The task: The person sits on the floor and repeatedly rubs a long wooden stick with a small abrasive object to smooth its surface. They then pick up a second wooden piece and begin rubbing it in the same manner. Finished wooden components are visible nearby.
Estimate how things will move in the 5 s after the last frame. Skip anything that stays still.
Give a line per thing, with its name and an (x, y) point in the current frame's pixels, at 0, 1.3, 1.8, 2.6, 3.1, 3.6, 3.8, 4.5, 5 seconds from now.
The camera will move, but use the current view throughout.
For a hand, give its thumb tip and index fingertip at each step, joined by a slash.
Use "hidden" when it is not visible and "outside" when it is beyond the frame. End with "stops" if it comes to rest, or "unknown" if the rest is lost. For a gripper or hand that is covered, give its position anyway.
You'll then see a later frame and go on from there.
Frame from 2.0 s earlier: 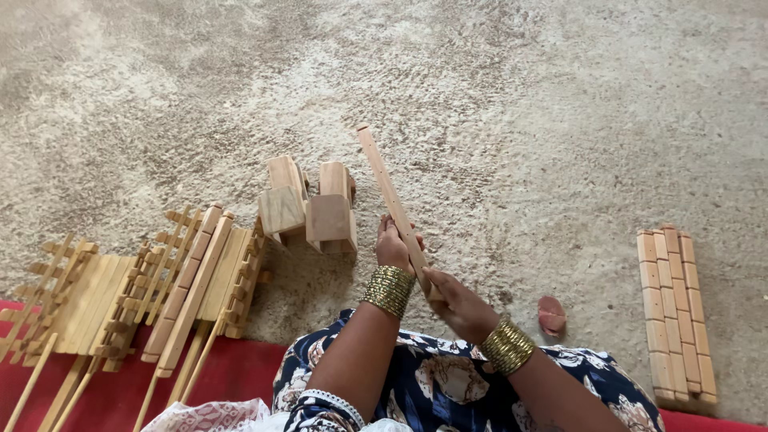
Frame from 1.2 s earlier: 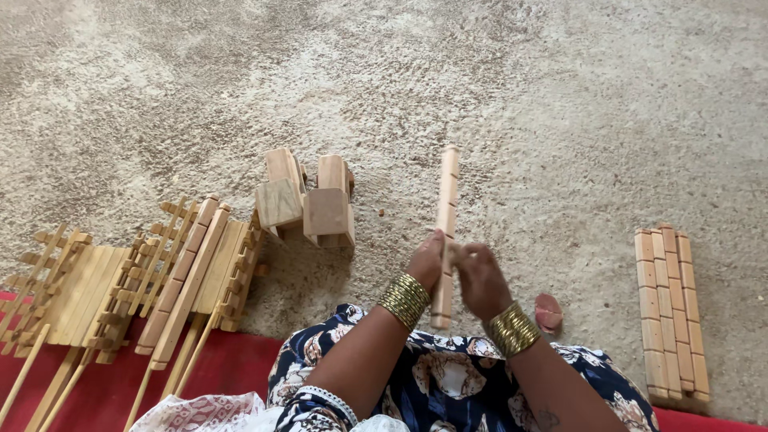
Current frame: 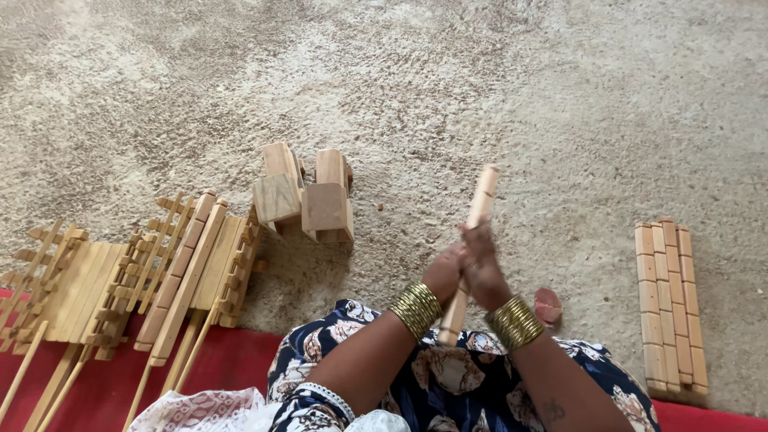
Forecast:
long notched wooden stick: (469, 254) (486, 269) (529, 242) (435, 191) (415, 199) (510, 267) (498, 263) (558, 260) (492, 229)
small folded sandpaper piece: hidden hidden (537, 230) (489, 252) (458, 266) hidden hidden hidden hidden
left hand: (464, 252)/(474, 261) (490, 293)/(490, 273) (492, 298)/(494, 276) (450, 232)/(455, 231) (408, 214)/(437, 221) (492, 284)/(498, 288) (484, 276)/(490, 286) (505, 301)/(506, 311) (480, 275)/(475, 282)
right hand: (466, 252)/(475, 220) (495, 238)/(505, 218) (526, 229)/(536, 212) (443, 273)/(440, 255) (464, 258)/(470, 233) (541, 217)/(531, 201) (514, 226)/(505, 218) (600, 218)/(590, 222) (480, 240)/(474, 246)

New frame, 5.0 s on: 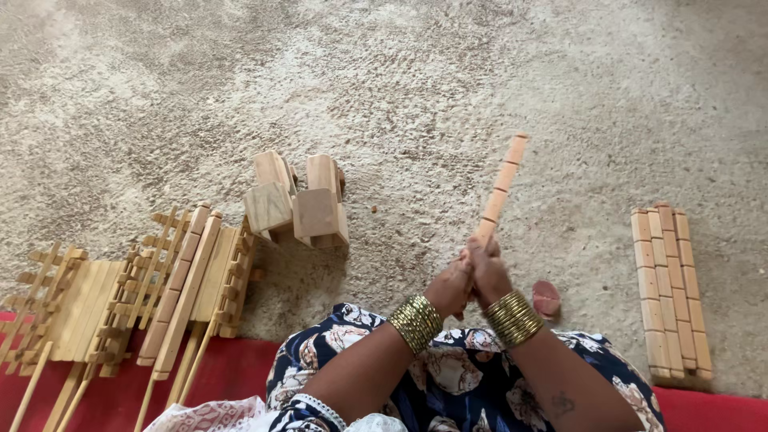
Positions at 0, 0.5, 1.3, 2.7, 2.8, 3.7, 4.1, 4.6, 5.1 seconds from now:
long notched wooden stick: (488, 223) (549, 255) (551, 262) (542, 229) (529, 216) (546, 238) (461, 189) (399, 184) (417, 196)
left hand: (479, 270)/(475, 278) (504, 306)/(500, 313) (508, 316)/(502, 324) (478, 266)/(483, 284) (471, 262)/(479, 282) (480, 275)/(485, 284) (454, 235)/(460, 238) (396, 209)/(424, 210) (410, 215)/(436, 218)
right hand: (477, 235)/(472, 241) (574, 206)/(569, 213) (587, 208)/(580, 210) (536, 219)/(534, 217) (508, 227)/(505, 224) (553, 223)/(547, 220) (452, 255)/(467, 243) (434, 286)/(435, 280) (452, 280)/(448, 263)

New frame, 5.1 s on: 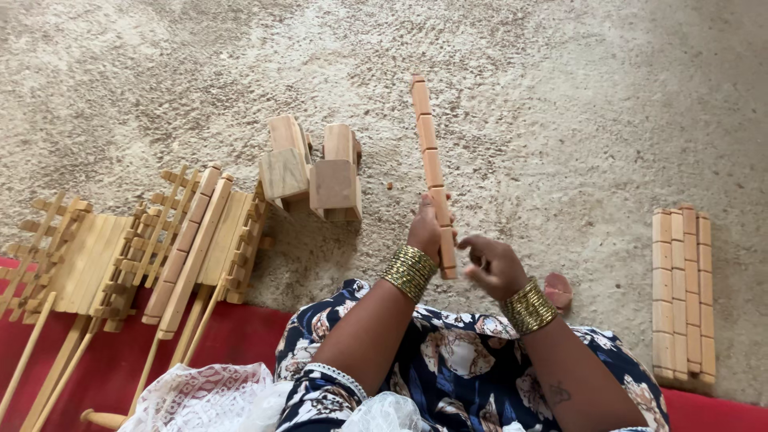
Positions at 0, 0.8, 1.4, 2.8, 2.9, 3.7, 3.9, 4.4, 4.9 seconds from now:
long notched wooden stick: (433, 176) (509, 254) (511, 263) (489, 237) (517, 250) (474, 200) (436, 189) (382, 184) (424, 205)
small folded sandpaper piece: (475, 256) hidden hidden hidden hidden hidden hidden (449, 264) (462, 251)
left hand: (424, 196)/(450, 200) (493, 265)/(501, 275) (510, 303)/(508, 288) (488, 281)/(489, 277) (504, 305)/(501, 300) (463, 217)/(461, 225) (447, 212)/(456, 222) (370, 186)/(394, 185) (416, 203)/(430, 210)
right hand: (462, 265)/(458, 247) (533, 209)/(548, 183) (539, 206)/(577, 180) (487, 226)/(512, 207) (530, 207)/(543, 192) (461, 235)/(468, 215) (445, 252)/(467, 215) (429, 267)/(430, 249) (466, 239)/(468, 219)

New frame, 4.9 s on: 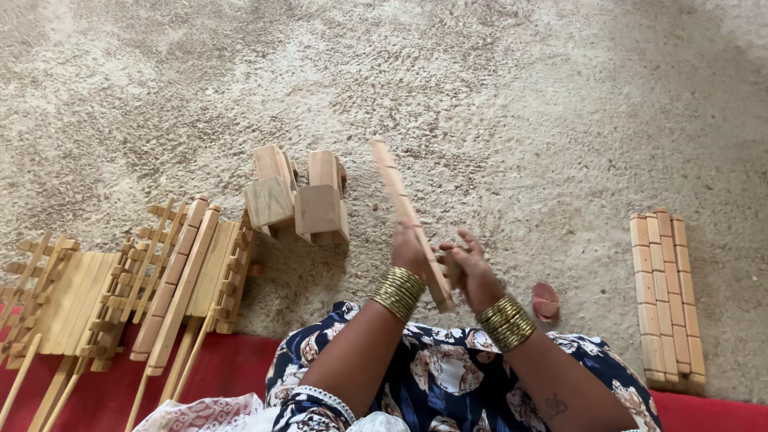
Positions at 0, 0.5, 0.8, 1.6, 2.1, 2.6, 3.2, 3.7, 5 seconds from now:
long notched wooden stick: (410, 223) (484, 271) (517, 278) (547, 272) (530, 247) (492, 186) (423, 194) (453, 220) (503, 257)
small folded sandpaper piece: (451, 266) (526, 236) (575, 217) (642, 257) hidden hidden (434, 284) (459, 275) hidden
left hand: (402, 222)/(417, 228) (485, 272)/(486, 284) (504, 301)/(502, 306) (467, 294)/(467, 297) (477, 266)/(487, 286) (450, 244)/(454, 236) (420, 222)/(433, 225) (441, 235)/(456, 246) (485, 267)/(494, 289)
right hand: (454, 254)/(455, 235) (497, 228)/(503, 215) (558, 213)/(565, 208) (655, 223)/(647, 221) (526, 227)/(528, 223) (453, 250)/(464, 236) (429, 267)/(446, 232) (468, 249)/(484, 219) (512, 223)/(539, 202)

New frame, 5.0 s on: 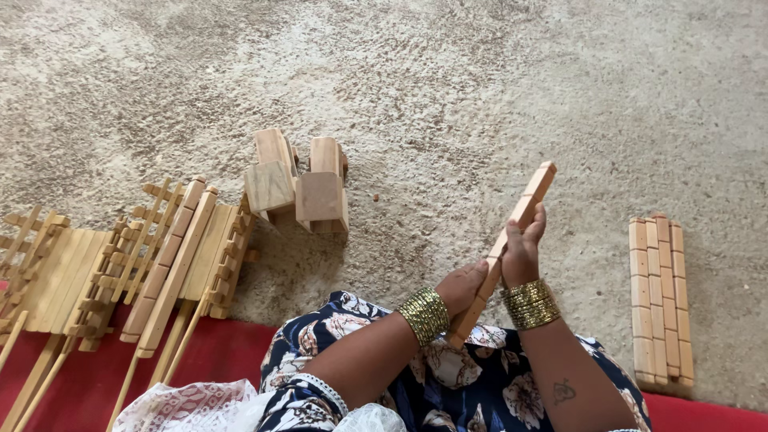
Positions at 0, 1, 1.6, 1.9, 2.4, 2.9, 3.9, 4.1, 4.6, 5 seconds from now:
long notched wooden stick: (500, 254) (542, 256) (473, 202) (428, 202) (377, 188) (394, 191) (472, 278) (435, 235) (463, 243) (468, 250)
small folded sandpaper piece: hidden (606, 222) (534, 241) (498, 250) (439, 266) (436, 269) (484, 235) stops
left hand: (483, 263)/(490, 286) (494, 284)/(495, 294) (444, 248)/(470, 262) (448, 230)/(454, 236) (380, 201)/(399, 204) (386, 195)/(414, 205) (496, 280)/(481, 268) (454, 236)/(445, 234) (456, 238)/(467, 255) (466, 245)/(470, 233)
right hand: (511, 221)/(540, 201) (591, 215)/(609, 213) (456, 244)/(471, 223) (436, 255)/(444, 230) (423, 282)/(423, 262) (430, 280)/(423, 264) (497, 222)/(506, 207) (459, 234)/(454, 232) (481, 232)/(479, 222) (485, 233)/(479, 222)

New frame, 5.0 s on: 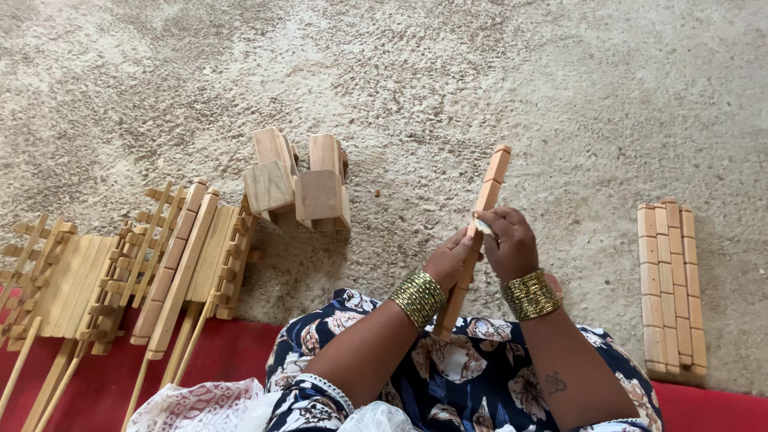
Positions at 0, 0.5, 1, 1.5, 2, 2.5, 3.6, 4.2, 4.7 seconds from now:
long notched wooden stick: (473, 242) (469, 241) (470, 240) (473, 246) (472, 243) (469, 244) (459, 245) (455, 241) (453, 234)
small folded sandpaper piece: (484, 226) (496, 223) (486, 227) (491, 223) (501, 220) (493, 225) (465, 238) stops
left hand: (470, 237)/(475, 225) (468, 237)/(469, 223) (464, 242)/(462, 229) (472, 244)/(473, 233) (470, 243)/(468, 230) (468, 242)/(474, 233) (456, 240)/(461, 231) (450, 236)/(457, 229) (444, 230)/(456, 228)
right hand: (489, 224)/(482, 214) (496, 222)/(490, 212) (491, 221)/(485, 214) (493, 224)/(485, 215) (506, 217)/(497, 208) (498, 223)/(489, 214) (467, 232)/(463, 225) (455, 234)/(458, 224) (463, 235)/(459, 227)

